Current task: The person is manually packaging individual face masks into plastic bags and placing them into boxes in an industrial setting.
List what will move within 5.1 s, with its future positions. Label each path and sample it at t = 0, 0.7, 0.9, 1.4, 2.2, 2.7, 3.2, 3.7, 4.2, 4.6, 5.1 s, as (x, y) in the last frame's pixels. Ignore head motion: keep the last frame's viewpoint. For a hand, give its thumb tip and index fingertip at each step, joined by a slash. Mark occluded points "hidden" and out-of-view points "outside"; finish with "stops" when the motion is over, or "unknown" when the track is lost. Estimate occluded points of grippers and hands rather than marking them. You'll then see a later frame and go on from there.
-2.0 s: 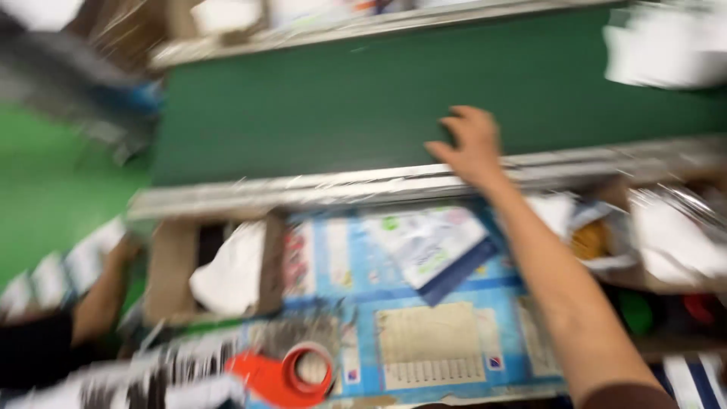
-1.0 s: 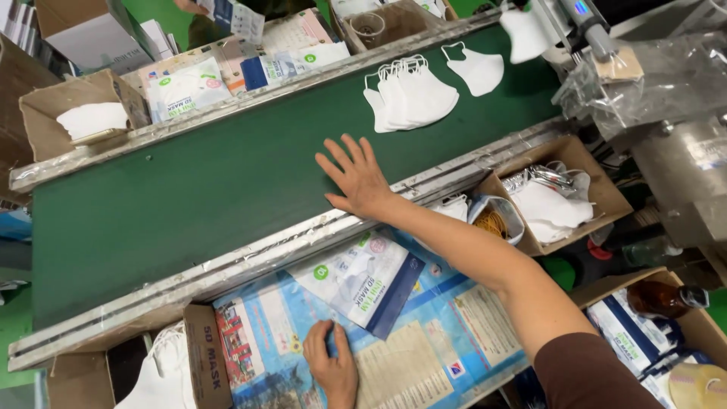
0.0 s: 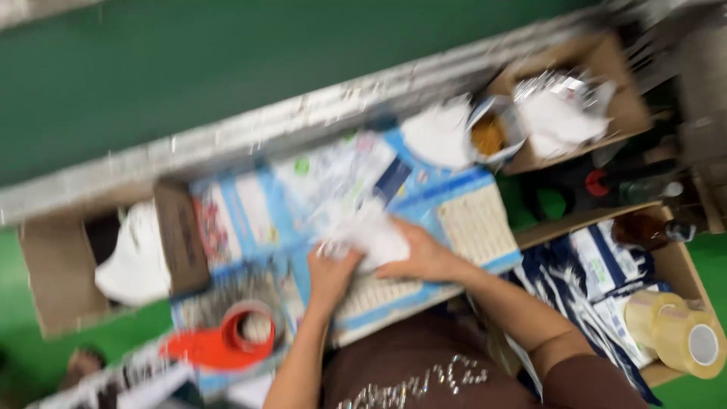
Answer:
stack of white masks: (366, 236) (375, 260) (383, 281) (427, 261) (459, 211) (431, 236) (428, 322) hidden hidden hidden hidden
white and navy mask bag: (346, 176) (346, 176) (346, 176) (346, 176) (346, 170) (344, 193) (376, 232) (416, 284) (435, 321) (430, 312) (426, 317)
left hand: (361, 251)/(354, 236) (354, 289)/(387, 268) (394, 299)/(387, 271) (403, 261)/(405, 247) (380, 189)/(378, 188) (367, 206)/(364, 209) (422, 261)/(403, 250) (453, 314)/(435, 267) (458, 323)/(438, 312) (433, 305)/(425, 296) (435, 303)/(431, 295)
right hand: (385, 270)/(378, 222) (416, 291)/(409, 256) (405, 285)/(399, 249) (426, 272)/(416, 249) (423, 218)/(426, 199) (402, 222)/(401, 205) (411, 252)/(411, 229) (431, 283)/(430, 267) (437, 291)/(434, 246) (440, 294)/(437, 288) (431, 296)/(430, 290)

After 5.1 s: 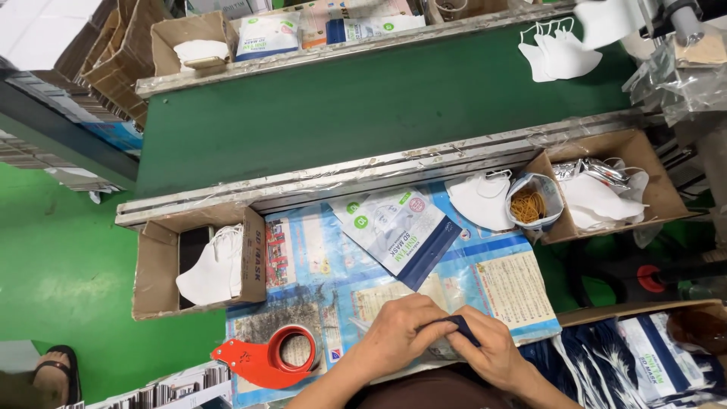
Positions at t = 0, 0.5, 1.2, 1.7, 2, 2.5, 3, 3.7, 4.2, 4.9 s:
stack of white masks: (559, 55) (559, 55) (559, 55) (559, 55) (559, 55) (559, 55) (559, 55) (559, 55) (559, 55) (413, 147)
white and navy mask bag: (441, 339) (432, 318) (311, 263) (303, 264) stops
left hand: (451, 330)/(448, 324) (418, 289)/(416, 284) (304, 266)/(271, 237) (405, 275)/(378, 244) (389, 263)/(362, 242) (377, 258)/(353, 239) (371, 253)/(350, 236) (373, 253)/(351, 235) (367, 251)/(349, 235) (378, 259)/(351, 235)
right hand: (448, 336)/(448, 330) (458, 328)/(460, 327) (397, 376)/(376, 364) (401, 395)/(387, 379) (414, 212)/(411, 187) (398, 142)/(418, 112) (404, 136)/(426, 108) (403, 137)/(423, 111) (434, 109)/(460, 55) (429, 203)/(425, 171)

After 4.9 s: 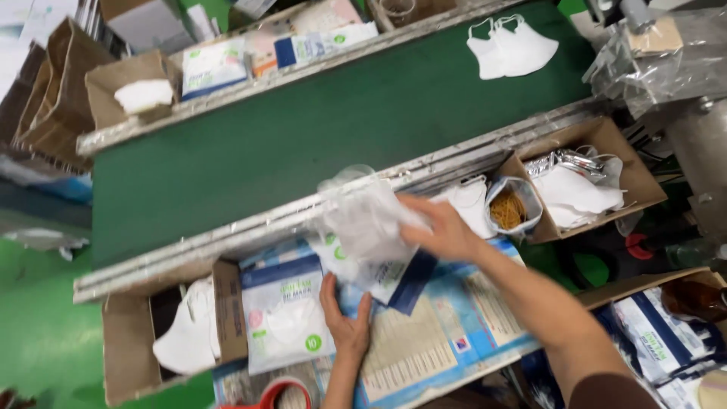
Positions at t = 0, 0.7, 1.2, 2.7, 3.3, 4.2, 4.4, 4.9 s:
stack of white masks: (369, 216) (445, 382) (420, 351) (457, 280) (450, 353) hidden hidden hidden
white and navy mask bag: (381, 270) (381, 270) (381, 270) (377, 275) (399, 302) (453, 383) (448, 377) (444, 377)
left hand: (365, 296)/(333, 276) (388, 374)/(397, 342) (435, 376)/(418, 340) (419, 303)/(416, 291) (436, 334)/(421, 315) (448, 377)/(447, 367) (442, 373)/(439, 366) (442, 377)/(436, 373)
right hand: (405, 232)/(395, 199) (473, 388)/(430, 346) (426, 374)/(423, 327) (435, 300)/(431, 281) (441, 352)/(444, 321) (461, 369)/(456, 363) (455, 387)/(447, 364) (456, 388)/(456, 375)

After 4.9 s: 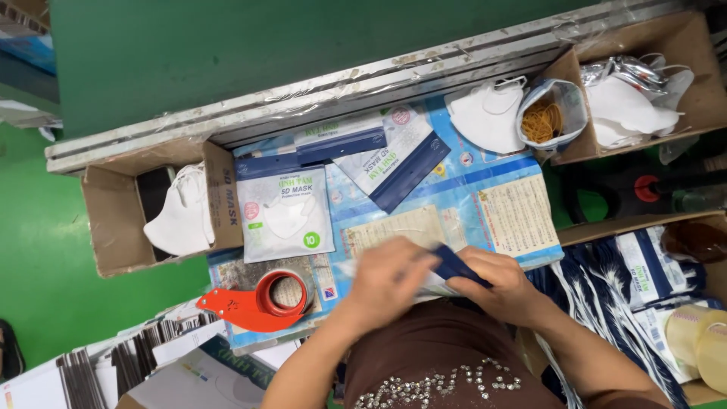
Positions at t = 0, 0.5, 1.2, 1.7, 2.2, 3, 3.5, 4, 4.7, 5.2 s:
stack of white masks: hidden outside outside outside outside outside (427, 171) (410, 220) (420, 254) (448, 267)
white and navy mask bag: (437, 273) (408, 262) (280, 212) stops
white and navy mask bag: (336, 135) (336, 135) (345, 140) (351, 144) (377, 149) (371, 148) stops
left hand: (440, 270)/(434, 266) (402, 256)/(393, 235) (333, 158)/(332, 142) (330, 163)/(335, 163) (412, 199)/(409, 176) (412, 197)/(399, 171) (399, 208)/(380, 172) (418, 246)/(409, 217) (415, 276)/(417, 256) (436, 259)/(444, 239)
right hand: (449, 283)/(452, 272) (458, 257)/(455, 255) (425, 256)/(422, 233) (431, 247)/(429, 226) (437, 235)/(432, 213) outside (459, 182)/(447, 155) (423, 247)/(426, 215) (449, 250)/(434, 224) (441, 274)/(431, 231)

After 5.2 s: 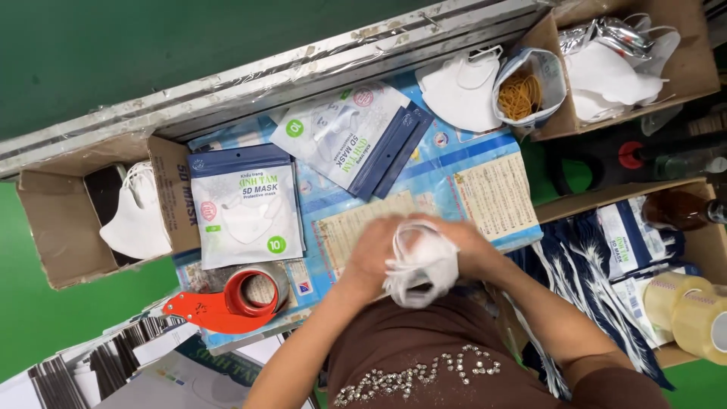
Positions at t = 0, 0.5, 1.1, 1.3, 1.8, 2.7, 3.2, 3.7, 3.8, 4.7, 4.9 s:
stack of white masks: (423, 261) (461, 174) (457, 177) (457, 181) (440, 182) (429, 242) hidden hidden hidden hidden hidden
white and navy mask bag: (346, 136) (345, 136) (342, 133) (340, 141) (372, 140) (389, 229) (424, 270) (426, 283) (425, 273) (245, 197) (241, 200)
left hand: (411, 252)/(418, 231) (377, 167)/(378, 162) (371, 153)/(373, 146) (374, 177)/(370, 168) (386, 181)/(386, 176) (427, 253)/(417, 242) (421, 263)/(416, 249) (436, 270)/(425, 269) (426, 264)/(414, 266) (242, 204)/(207, 179) (236, 205)/(205, 180)
right hand: (419, 263)/(409, 219) (431, 194)/(426, 178) (429, 196)/(430, 179) (429, 200)/(429, 181) (417, 200)/(417, 180) (442, 244)/(434, 224) (466, 243)/(459, 222) (439, 269)/(445, 268) (446, 277)/(446, 270) (409, 269)/(410, 256) (404, 257)/(404, 235)

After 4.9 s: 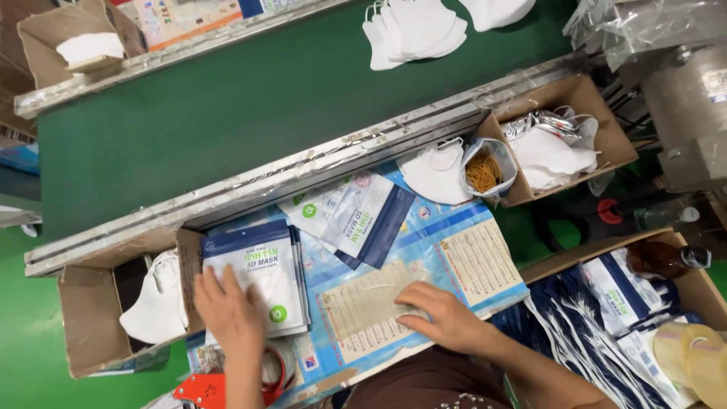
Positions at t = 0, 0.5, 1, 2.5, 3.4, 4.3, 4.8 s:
stack of white masks: (415, 31) (415, 31) (401, 29) (412, 333) (456, 230) (421, 240) (432, 320)
white and navy mask bag: (350, 216) (350, 216) (350, 216) (350, 216) (354, 210) (364, 217) (372, 268)
left hand: (252, 288)/(227, 267) (360, 284)/(345, 269) (356, 281)/(342, 269) (417, 335)/(412, 309) (383, 234)/(384, 229) (379, 248)/(375, 248) (426, 304)/(404, 278)
right hand: (401, 323)/(400, 303) (330, 140)/(322, 72) (416, 60)/(411, 41) (418, 322)/(414, 286) (433, 250)/(430, 237) (403, 260)/(401, 239) (428, 304)/(427, 278)

